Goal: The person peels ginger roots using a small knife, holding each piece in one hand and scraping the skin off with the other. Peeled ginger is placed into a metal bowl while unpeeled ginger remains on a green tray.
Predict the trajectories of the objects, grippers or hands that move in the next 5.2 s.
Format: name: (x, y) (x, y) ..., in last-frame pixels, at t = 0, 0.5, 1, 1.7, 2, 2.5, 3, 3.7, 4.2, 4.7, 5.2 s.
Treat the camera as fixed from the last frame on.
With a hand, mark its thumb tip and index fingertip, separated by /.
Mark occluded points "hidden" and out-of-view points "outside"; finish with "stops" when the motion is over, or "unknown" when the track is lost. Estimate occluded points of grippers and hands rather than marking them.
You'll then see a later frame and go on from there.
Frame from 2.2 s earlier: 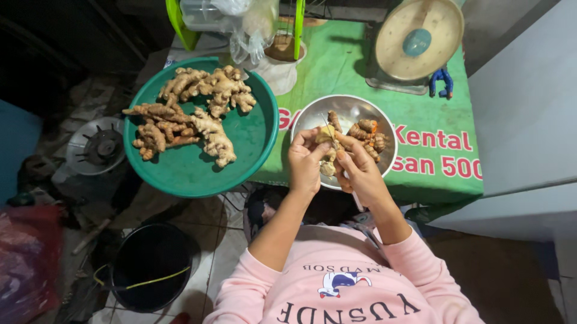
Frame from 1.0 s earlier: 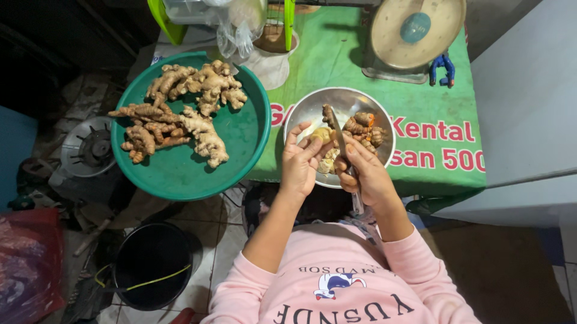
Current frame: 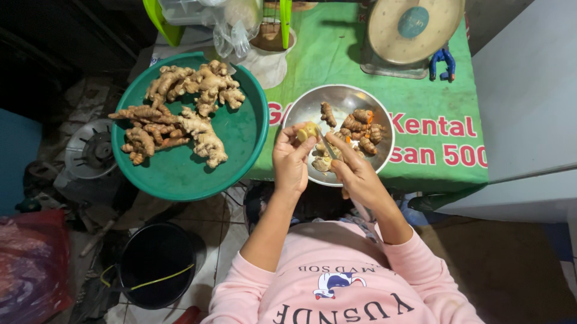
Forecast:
small kitchen knife: (337, 165) (337, 165) (331, 163) (351, 188) (366, 165) (357, 161) (344, 161) (358, 177) (349, 169) (349, 173) (351, 168)
small yellowish ginger piece: (307, 132) (304, 131) (306, 129) (316, 134) (317, 133) (322, 133) (326, 133) (321, 134) stops
left hand: (313, 140)/(302, 127) (310, 141)/(299, 127) (315, 136)/(302, 126) (323, 141)/(312, 128) (321, 144)/(306, 125) (319, 140)/(317, 122) (320, 142)/(323, 122) (316, 137)/(320, 122) stops
right hand: (335, 164)/(329, 135) (332, 165)/(322, 143) (327, 162)/(325, 136) (341, 156)/(334, 133) (362, 136)/(344, 137) (361, 143)/(349, 129) (339, 162)/(334, 139) (353, 153)/(342, 135) (348, 157)/(335, 146) (343, 156)/(330, 150) (352, 154)/(342, 139)

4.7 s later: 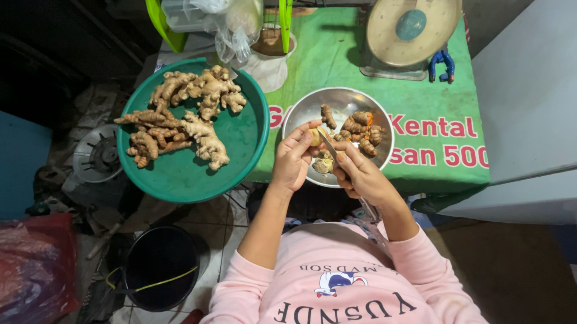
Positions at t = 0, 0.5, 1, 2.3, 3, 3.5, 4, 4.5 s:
small kitchen knife: (346, 171) (348, 166) (346, 170) (348, 173) (336, 162) (345, 176) (360, 160) (361, 160)
small yellowish ginger piece: (316, 137) (313, 134) (317, 136) (324, 137) (320, 139) (320, 141) (306, 135) (305, 129)
left hand: (308, 133)/(317, 122) (309, 135)/(316, 121) (311, 136)/(318, 123) (324, 147)/(317, 124) (325, 146)/(316, 128) (329, 152)/(320, 129) (304, 136)/(305, 126) (310, 135)/(310, 124)
right hand: (340, 155)/(328, 148) (349, 152)/(339, 137) (337, 160)/(333, 134) (339, 158)/(335, 135) (330, 156)/(328, 131) (335, 155)/(331, 136) (371, 129)/(347, 139) (355, 140)/(355, 141)

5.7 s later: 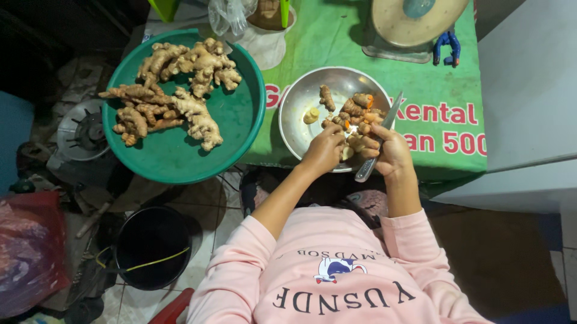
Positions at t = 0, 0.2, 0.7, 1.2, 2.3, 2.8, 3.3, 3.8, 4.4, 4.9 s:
small kitchen knife: (380, 137) (378, 138) (376, 133) (380, 133) (367, 147) (349, 155) (346, 161) (342, 157) (340, 156) (340, 152)
knobby tan ginger piece: hidden (335, 134) (329, 129) (339, 126) (330, 130) (328, 124) stops
left hand: (340, 145)/(345, 140) (327, 130)/(335, 119) (317, 126)/(317, 122) (341, 131)/(344, 125) (319, 129)/(325, 106) (326, 140)/(328, 106) (326, 146)/(328, 110) (329, 140)/(327, 109) stops
right hand: (375, 125)/(370, 117) (370, 121)/(366, 126) (367, 125)/(365, 111) (381, 118)/(371, 110) (371, 140)/(365, 116) (347, 160)/(347, 129) (342, 168)/(340, 136) (341, 163)/(336, 135) stops

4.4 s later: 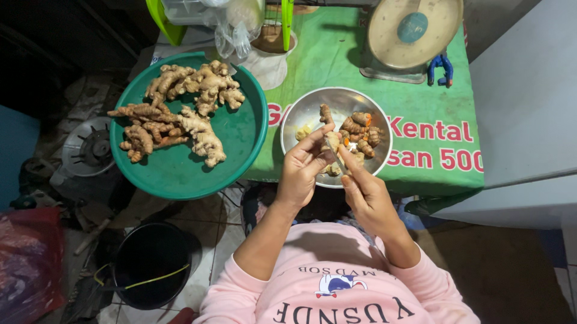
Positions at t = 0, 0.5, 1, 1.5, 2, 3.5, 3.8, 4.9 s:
small kitchen knife: (345, 171) (345, 168) (347, 168) (349, 167) (349, 166) (351, 165) (351, 165) (364, 156)
knobby tan ginger piece: (331, 142) (331, 142) (334, 143) (336, 145) (336, 146) (336, 153) (337, 154) (320, 140)
left hand: (331, 155)/(330, 126) (333, 155)/(332, 126) (335, 156)/(334, 128) (336, 155)/(337, 129) (337, 156)/(340, 130) (338, 160)/(345, 137) (337, 160)/(346, 139) (314, 143)/(314, 129)
right hand: (344, 181)/(342, 150) (344, 177)/(340, 148) (344, 174)/(342, 145) (346, 169)/(342, 146) (348, 169)/(343, 146) (353, 166)/(346, 146) (355, 161)/(348, 147) (365, 137)/(360, 134)

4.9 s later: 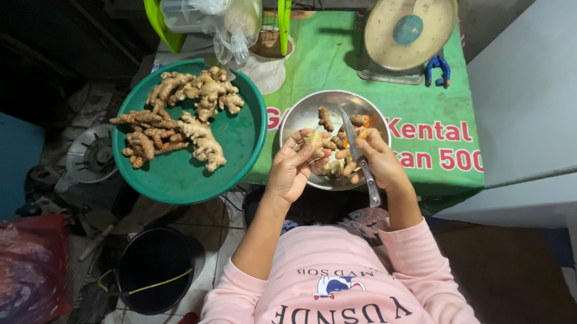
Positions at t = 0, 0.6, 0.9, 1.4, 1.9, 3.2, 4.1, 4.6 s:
small kitchen knife: (360, 157) (356, 178) (342, 167) (341, 173) (342, 168) (358, 184) (347, 165) (344, 166)
knobby tan ginger piece: (315, 143) (320, 144) (321, 146) (323, 153) (324, 153) (327, 149) (325, 151) (324, 153)
left hand: (308, 145)/(309, 132) (316, 150)/(321, 131) (320, 156)/(324, 133) (324, 160)/(326, 138) (325, 157)/(328, 140) (325, 156)/(329, 139) (330, 155)/(332, 138) (330, 157)/(332, 139)
right hand: (360, 139)/(355, 136) (349, 159)/(341, 137) (337, 172)/(336, 141) (338, 176)/(333, 152) (336, 169)/(332, 151) (354, 163)/(349, 140) (346, 167)/(345, 141) (344, 170)/(340, 144)

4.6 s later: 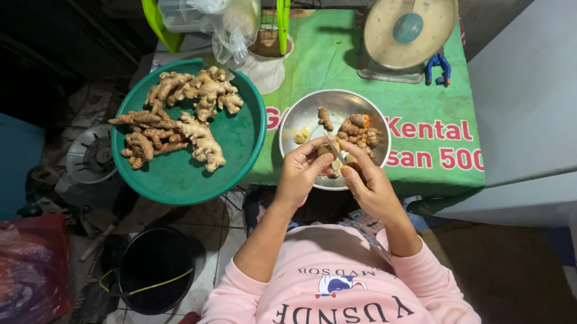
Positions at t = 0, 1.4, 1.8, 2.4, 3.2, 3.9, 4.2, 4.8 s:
small kitchen knife: (344, 165) (360, 159) (341, 172) stops
left hand: (330, 156)/(332, 139) (314, 147)/(312, 136) (318, 150)/(321, 133) (323, 155)/(321, 135) stops
right hand: (344, 170)/(341, 143) (369, 135)/(350, 144) (339, 177)/(339, 144) (336, 180)/(331, 151) (335, 177)/(332, 154) (336, 174)/(331, 149) (339, 176)/(334, 152) (338, 179)/(334, 151)

